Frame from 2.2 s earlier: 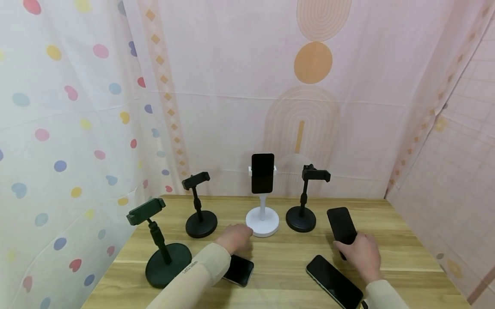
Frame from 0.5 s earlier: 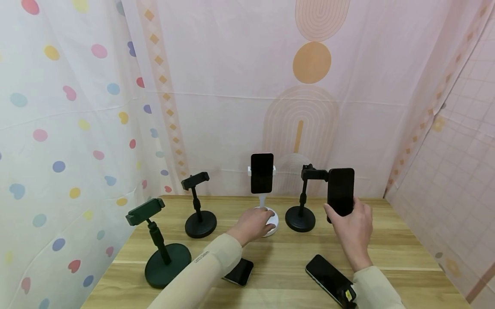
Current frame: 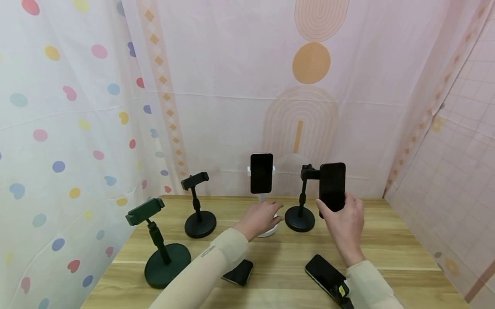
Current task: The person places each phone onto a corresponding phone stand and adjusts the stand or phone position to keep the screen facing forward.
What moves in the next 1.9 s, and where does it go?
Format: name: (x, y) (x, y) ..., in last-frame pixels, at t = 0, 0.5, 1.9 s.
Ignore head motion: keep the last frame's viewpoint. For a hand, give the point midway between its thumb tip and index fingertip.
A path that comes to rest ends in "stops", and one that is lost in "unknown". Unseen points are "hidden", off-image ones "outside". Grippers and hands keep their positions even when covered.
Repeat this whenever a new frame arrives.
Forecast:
black smartphone: (332, 189) (324, 184) (313, 179)
left hand: (271, 212) (279, 200) (291, 177)
right hand: (317, 196) (310, 192) (298, 187)

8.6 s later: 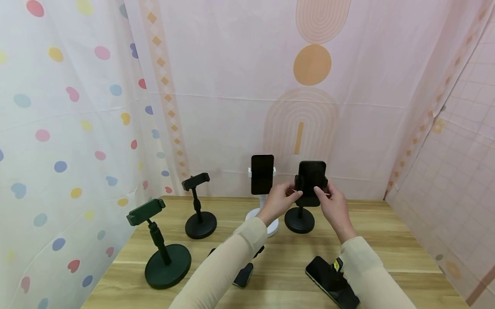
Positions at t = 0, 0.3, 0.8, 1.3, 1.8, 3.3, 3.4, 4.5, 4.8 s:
left hand: (289, 190) (287, 197) (286, 202) (285, 206) (282, 216) (245, 250) (241, 251) (206, 233) (201, 229)
right hand: (304, 187) (304, 190) (304, 196) (303, 203) (304, 212) (307, 254) (306, 258) (301, 264) (300, 264)

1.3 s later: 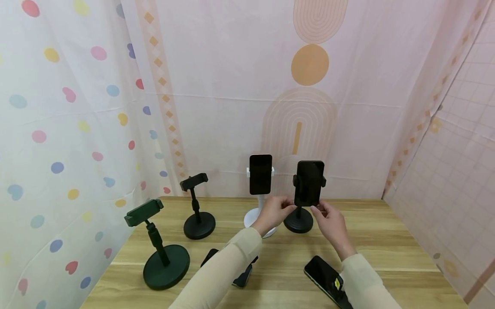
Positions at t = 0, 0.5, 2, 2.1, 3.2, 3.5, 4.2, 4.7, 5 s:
left hand: (283, 206) (280, 216) (244, 250) (240, 251) (204, 233) (200, 229) (189, 211) (187, 203) (187, 201)
right hand: (301, 202) (303, 211) (306, 254) (305, 257) (300, 264) (299, 264) stops

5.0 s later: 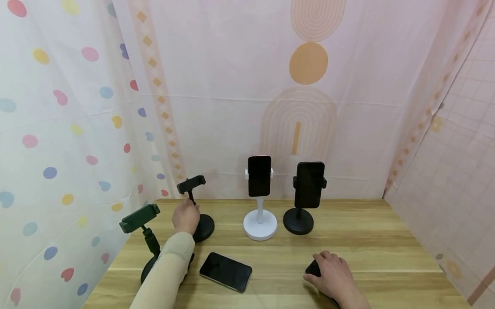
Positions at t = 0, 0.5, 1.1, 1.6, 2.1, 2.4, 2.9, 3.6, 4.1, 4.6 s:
black phone stand with round base: (195, 210) (197, 210) (212, 213) (220, 217) (231, 220) (236, 224) (247, 228) (261, 234) (264, 236) (269, 241)
left hand: (185, 204) (188, 205) (202, 207) (211, 210) (220, 215) (226, 218) (239, 223) (251, 229) (254, 232) (258, 235)

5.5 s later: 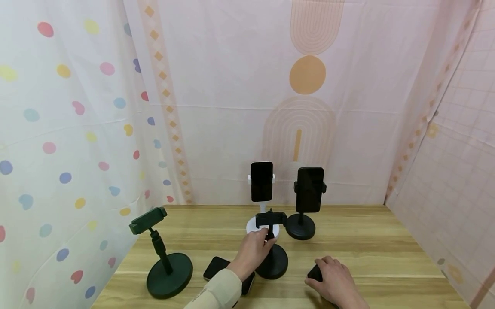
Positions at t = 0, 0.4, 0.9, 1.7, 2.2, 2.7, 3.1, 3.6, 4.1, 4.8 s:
silver-edged black smartphone: (319, 278) (319, 278) (319, 278) (319, 278) (319, 278) (319, 278) (319, 278) (319, 278) (328, 287) (330, 289)
left hand: (262, 238) (260, 229) (256, 214) (263, 216) stops
right hand: (298, 270) (298, 270) (299, 270) (299, 269) (300, 270) (307, 269) (311, 274) (317, 286) (320, 292) (324, 295)

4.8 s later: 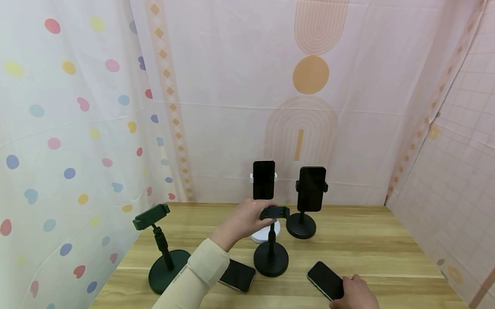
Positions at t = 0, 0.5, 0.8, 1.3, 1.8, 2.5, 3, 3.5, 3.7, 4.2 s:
silver-edged black smartphone: (331, 285) (332, 286) (331, 286) (331, 280) (327, 263) (325, 243) (321, 227) (302, 215) (294, 217) (282, 219)
left hand: (265, 214) (266, 212) (266, 209) (261, 210) (258, 213) stops
right hand: (324, 293) (325, 294) (325, 295) (323, 288) (318, 269) (313, 251) (306, 233) (287, 221) (278, 223) (270, 223)

